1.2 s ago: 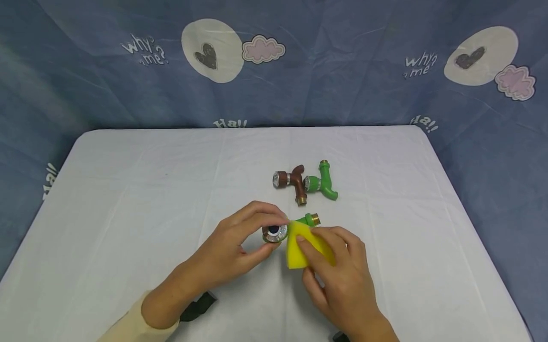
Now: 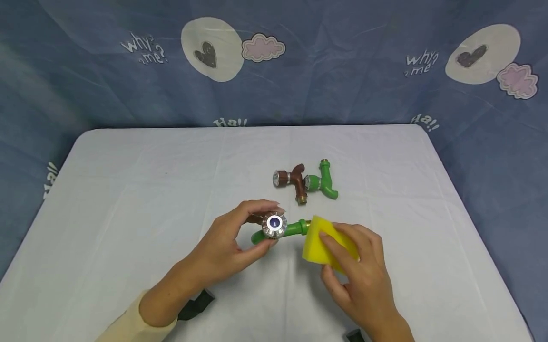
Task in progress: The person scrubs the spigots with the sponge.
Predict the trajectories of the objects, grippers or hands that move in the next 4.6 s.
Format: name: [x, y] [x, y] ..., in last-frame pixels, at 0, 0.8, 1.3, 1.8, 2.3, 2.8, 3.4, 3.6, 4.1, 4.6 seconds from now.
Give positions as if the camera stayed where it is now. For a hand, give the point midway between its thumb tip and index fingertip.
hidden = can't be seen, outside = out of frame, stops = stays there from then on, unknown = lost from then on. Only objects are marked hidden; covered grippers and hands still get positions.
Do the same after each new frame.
green spigot: [282, 229] [278, 234] [267, 235] [278, 233] [273, 231] [278, 227] [280, 222] [279, 222] [274, 226] [267, 209]
yellow sponge: [325, 243] [308, 243] [299, 249] [312, 236] [303, 245] [314, 233] [286, 257] [290, 253] [312, 239] [295, 258]
left hand: [269, 224] [274, 228] [272, 224] [269, 222] [272, 224] [267, 216] [264, 218] [263, 218] [254, 212] [242, 198]
right hand: [317, 249] [299, 247] [290, 252] [302, 241] [294, 250] [303, 239] [276, 263] [281, 258] [304, 243] [289, 262]

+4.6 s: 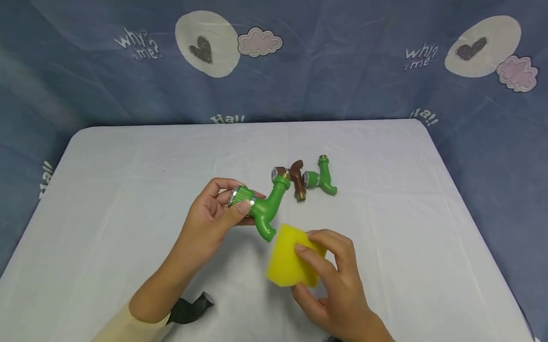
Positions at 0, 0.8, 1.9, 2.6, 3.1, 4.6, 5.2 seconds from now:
green spigot: [265, 207] [266, 204] [267, 210] [273, 226] [278, 224] [254, 184] [261, 185]
yellow sponge: [294, 256] [295, 249] [301, 244] [298, 236] [316, 231] [331, 237] [356, 240]
left hand: [239, 196] [239, 198] [246, 212] [256, 229] [257, 226] [236, 183] [242, 187]
right hand: [287, 260] [289, 253] [293, 247] [290, 240] [306, 237] [322, 239] [346, 240]

